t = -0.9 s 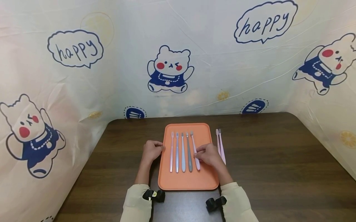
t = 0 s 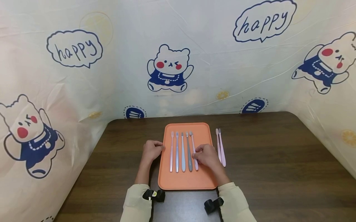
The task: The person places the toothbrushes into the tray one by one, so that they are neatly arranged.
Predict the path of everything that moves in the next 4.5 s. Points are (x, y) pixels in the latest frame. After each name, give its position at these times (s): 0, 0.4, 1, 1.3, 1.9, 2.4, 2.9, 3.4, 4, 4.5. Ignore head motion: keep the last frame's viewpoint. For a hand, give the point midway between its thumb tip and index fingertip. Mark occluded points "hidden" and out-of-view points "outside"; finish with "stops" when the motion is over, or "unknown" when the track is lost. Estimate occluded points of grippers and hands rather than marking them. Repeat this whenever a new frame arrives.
right hand: (189, 155) (189, 154) (189, 154) (189, 153) (194, 147) (199, 145) (203, 145) (209, 145) (217, 146) (219, 151)

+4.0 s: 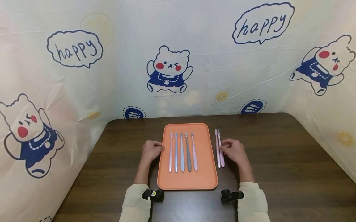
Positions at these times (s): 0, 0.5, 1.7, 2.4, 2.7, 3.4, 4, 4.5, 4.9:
right hand: (216, 146) (218, 151) (218, 155) (221, 152) (221, 152) (222, 152) (219, 151) (215, 150) (214, 149)

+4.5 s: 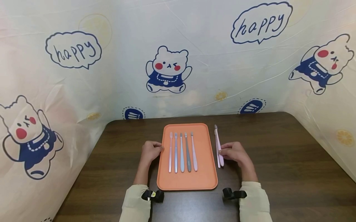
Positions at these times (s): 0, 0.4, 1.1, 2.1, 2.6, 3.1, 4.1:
pink toothbrush with gray bristles: (219, 146) (217, 145) (212, 146) (207, 147) (205, 147) (203, 148) (201, 149)
right hand: (215, 151) (213, 151) (207, 151) (202, 151) (200, 152) (199, 153) (196, 154)

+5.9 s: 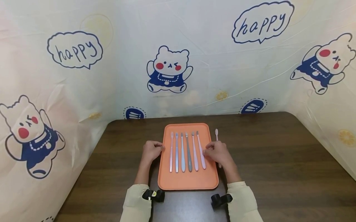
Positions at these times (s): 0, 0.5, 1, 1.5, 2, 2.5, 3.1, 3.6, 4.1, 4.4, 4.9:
right hand: (200, 150) (210, 146) (214, 147) (214, 150) (215, 152) (215, 152) (216, 154) (215, 152) (213, 150) (212, 149) (208, 149)

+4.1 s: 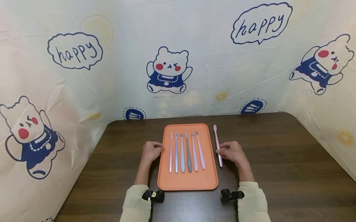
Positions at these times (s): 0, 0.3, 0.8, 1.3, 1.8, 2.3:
pink toothbrush with pale bristles: (218, 146) (216, 145) (212, 145) (209, 146) (208, 147) hidden
right hand: (213, 150) (211, 150) (208, 149) (204, 150) (203, 151) unknown

